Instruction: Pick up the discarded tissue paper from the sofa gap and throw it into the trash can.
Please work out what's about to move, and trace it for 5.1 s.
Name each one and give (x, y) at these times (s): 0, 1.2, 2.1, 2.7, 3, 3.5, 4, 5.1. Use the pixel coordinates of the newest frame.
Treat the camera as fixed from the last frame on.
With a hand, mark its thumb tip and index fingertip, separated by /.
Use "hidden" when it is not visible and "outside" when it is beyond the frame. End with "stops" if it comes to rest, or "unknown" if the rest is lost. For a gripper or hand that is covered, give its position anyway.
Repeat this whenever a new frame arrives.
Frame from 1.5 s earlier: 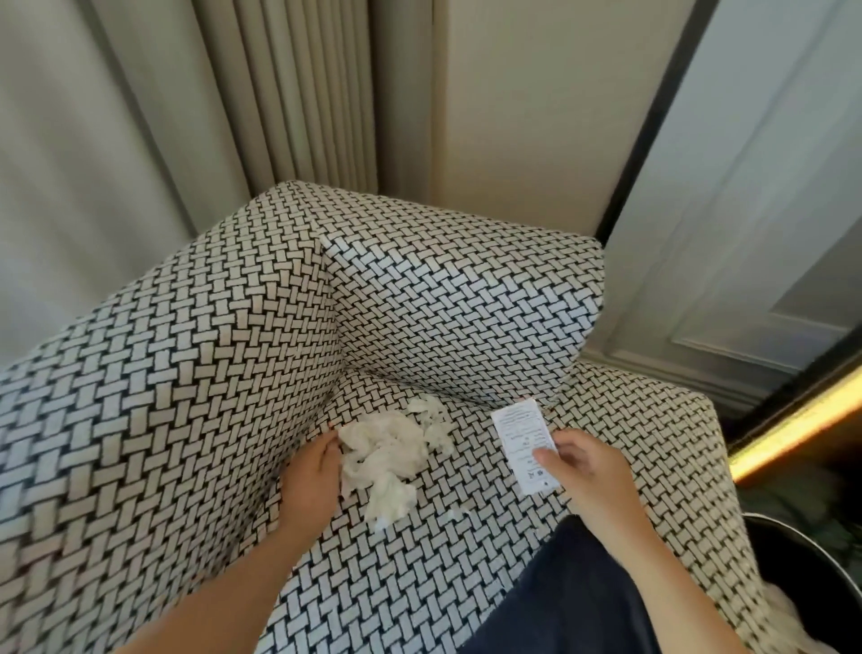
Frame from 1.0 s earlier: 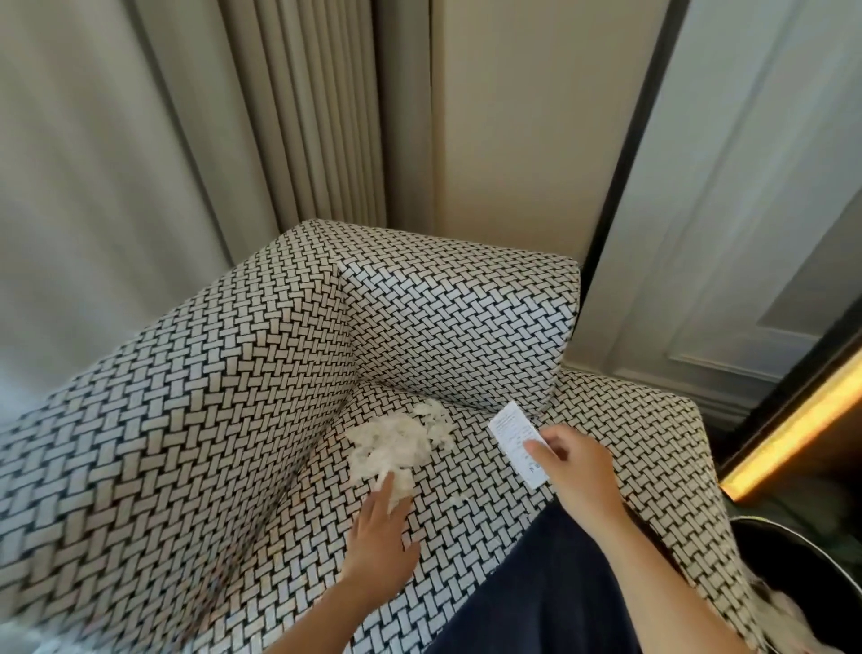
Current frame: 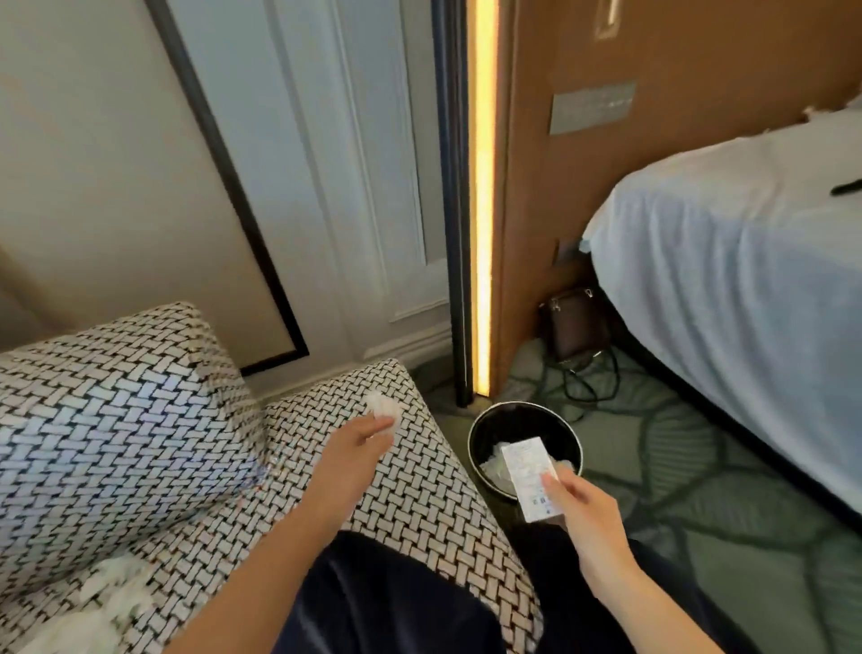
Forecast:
left hand: (392, 427)/(400, 412) (498, 422)/(506, 409) (138, 592)/(162, 559) outside outside outside outside outside
right hand: (539, 478)/(529, 479) (567, 430)/(551, 435) (234, 517)/(213, 521) outside outside outside outside outside

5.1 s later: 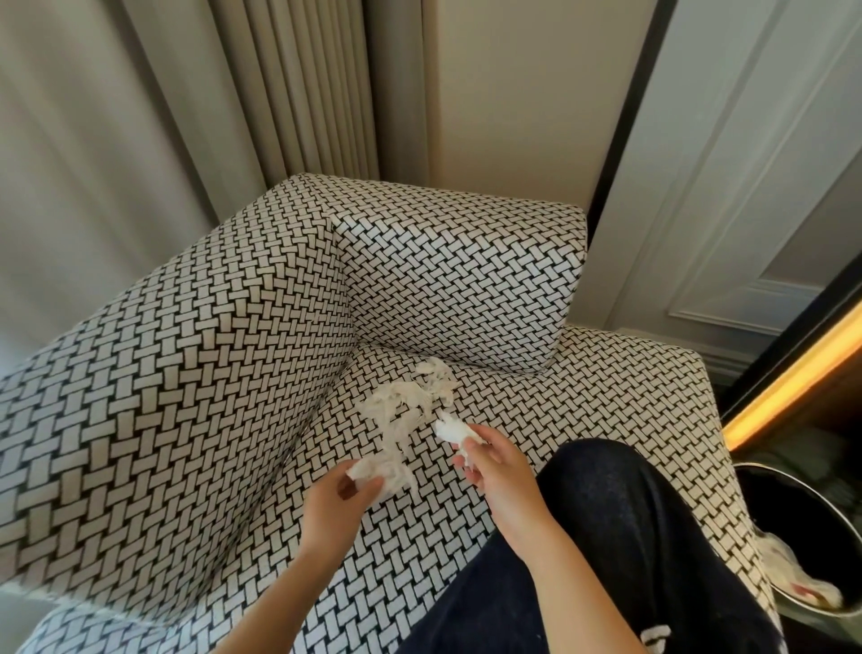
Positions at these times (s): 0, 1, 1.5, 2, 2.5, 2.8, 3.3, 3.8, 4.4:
small white tissue wad: (455, 430) (639, 430) (829, 513) (849, 524) (840, 542) (834, 536) hidden hidden hidden
crumpled white tissue: (381, 473) (612, 432) (829, 487) (858, 477) outside hidden hidden hidden hidden
left hand: (380, 479)/(371, 467) (621, 448)/(620, 438) (816, 513)/(828, 506) (829, 489)/(836, 480) outside (852, 498)/outside (831, 496)/(838, 491) (710, 416)/(729, 417) (392, 431)/(404, 411)
right hand: (463, 441)/(459, 424) (629, 450)/(639, 418) (826, 518)/(820, 493) (835, 518)/(843, 506) (843, 535)/(831, 535) outside/(845, 530) outside/(851, 516) (768, 425)/(748, 416) (454, 400)/(442, 396)

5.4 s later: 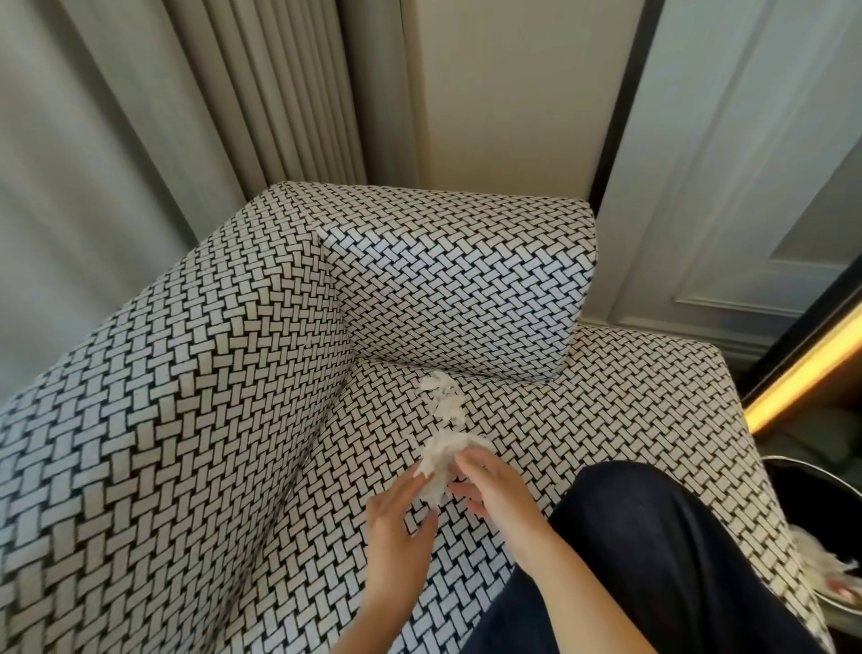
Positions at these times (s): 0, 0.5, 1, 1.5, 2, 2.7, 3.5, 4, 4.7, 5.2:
large crumpled white tissue: (450, 457) (477, 444) (499, 437) (509, 429) (511, 429) (523, 416) outside outside outside outside
thin white tissue scrap: hidden hidden (446, 468) (448, 458) (477, 474) (463, 452) (685, 425) (850, 475) outside outside
left hand: (433, 504)/(429, 459) (436, 525)/(454, 525) (457, 486)/(414, 416) (443, 468)/(449, 445) (480, 471)/(479, 466) (461, 460)/(455, 455) (703, 429)/(691, 423) outside/(848, 472) outside outside
right hand: (454, 452)/(441, 449) (488, 452)/(480, 433) (503, 447)/(497, 427) (513, 437)/(508, 422) (511, 436)/(511, 418) (526, 422)/(526, 402) outside outside outside/(861, 513) outside

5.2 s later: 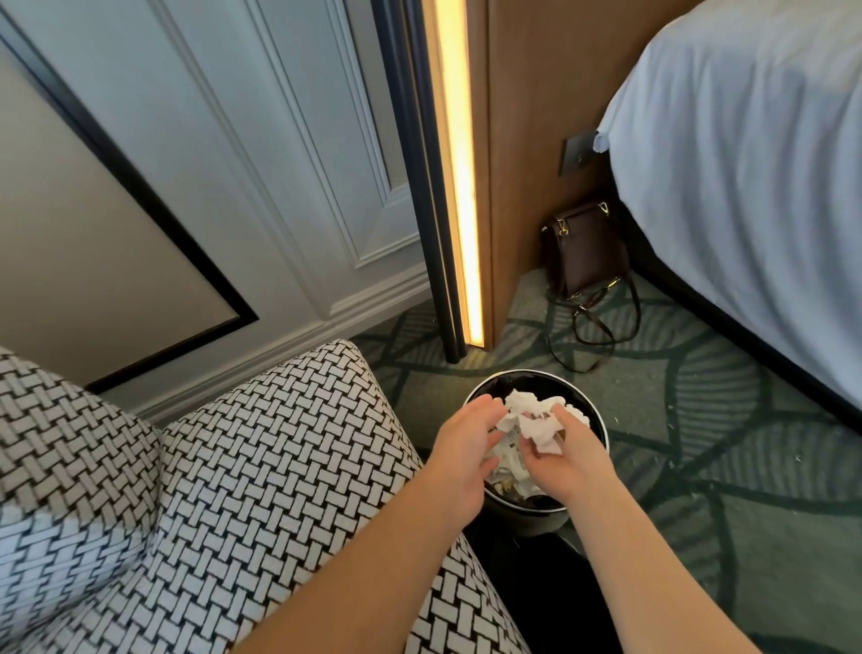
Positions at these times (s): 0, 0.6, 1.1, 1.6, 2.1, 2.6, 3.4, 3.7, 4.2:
large crumpled white tissue: (541, 421) (516, 468) hidden hidden hidden hidden hidden hidden hidden
left hand: (506, 407)/(496, 397) (502, 417)/(497, 405) (423, 473)/(438, 453) outside outside outside outside outside outside
right hand: (547, 404)/(534, 406) (574, 387)/(545, 387) (486, 451)/(468, 432) outside outside outside outside outside outside

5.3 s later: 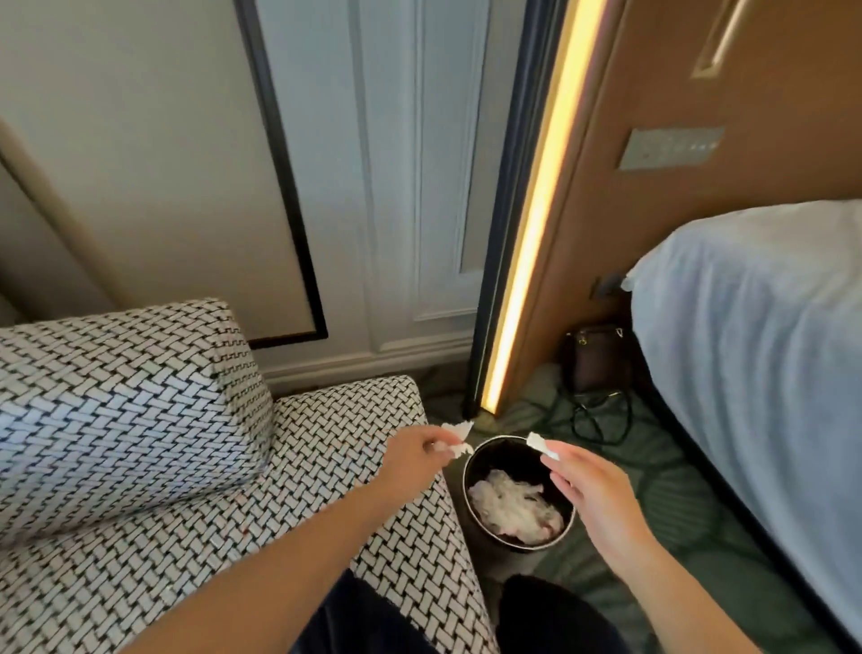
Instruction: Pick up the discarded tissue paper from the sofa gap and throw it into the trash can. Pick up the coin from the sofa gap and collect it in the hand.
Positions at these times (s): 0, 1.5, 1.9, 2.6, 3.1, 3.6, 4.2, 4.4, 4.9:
left hand: (450, 448)/(462, 440) (408, 428)/(415, 429) outside/(112, 624) outside outside outside outside outside outside
right hand: (548, 455)/(539, 443) (501, 404)/(485, 397) (182, 538)/(167, 537) outside outside outside outside outside outside

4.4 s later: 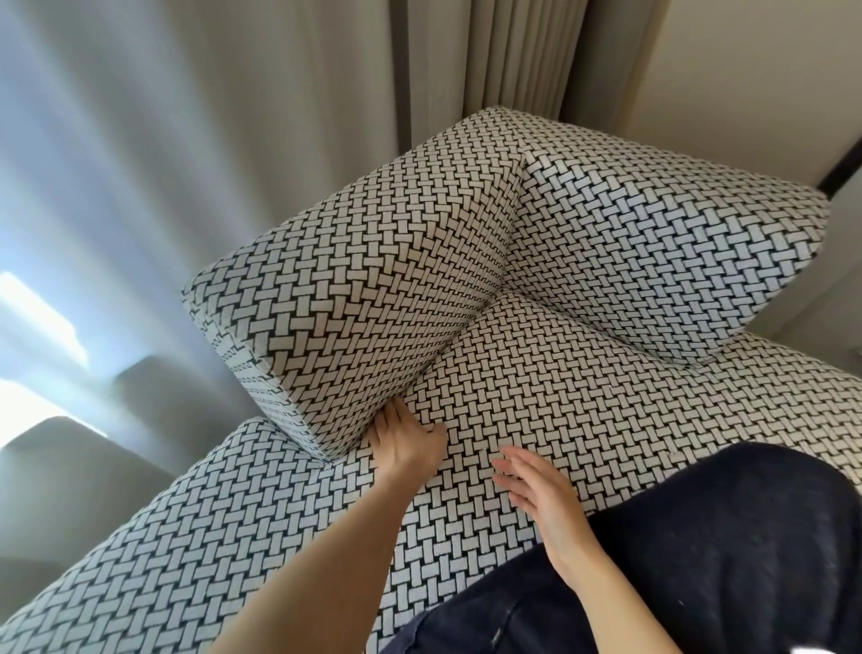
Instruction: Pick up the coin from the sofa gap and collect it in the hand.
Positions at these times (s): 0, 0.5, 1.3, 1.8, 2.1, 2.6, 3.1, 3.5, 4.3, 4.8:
silver coin: hidden hidden hidden hidden hidden hidden (571, 467) (569, 482) (569, 457) (618, 416)
left hand: (435, 422)/(389, 392) (440, 414)/(391, 390) (440, 435)/(418, 382) (451, 378)/(429, 359) (423, 389)/(428, 367) (419, 388)/(430, 370) (573, 453)/(586, 436) (580, 460)/(593, 461) (537, 410)/(556, 398) (462, 357)/(455, 335)
right hand: (511, 456)/(495, 445) (512, 451)/(496, 443) (540, 447)/(525, 436) (541, 446)/(527, 436) (544, 445)/(527, 437) (578, 439)/(534, 431) (601, 439)/(536, 429) (604, 436)/(528, 431) (594, 409)/(526, 408) (612, 371)/(574, 368)

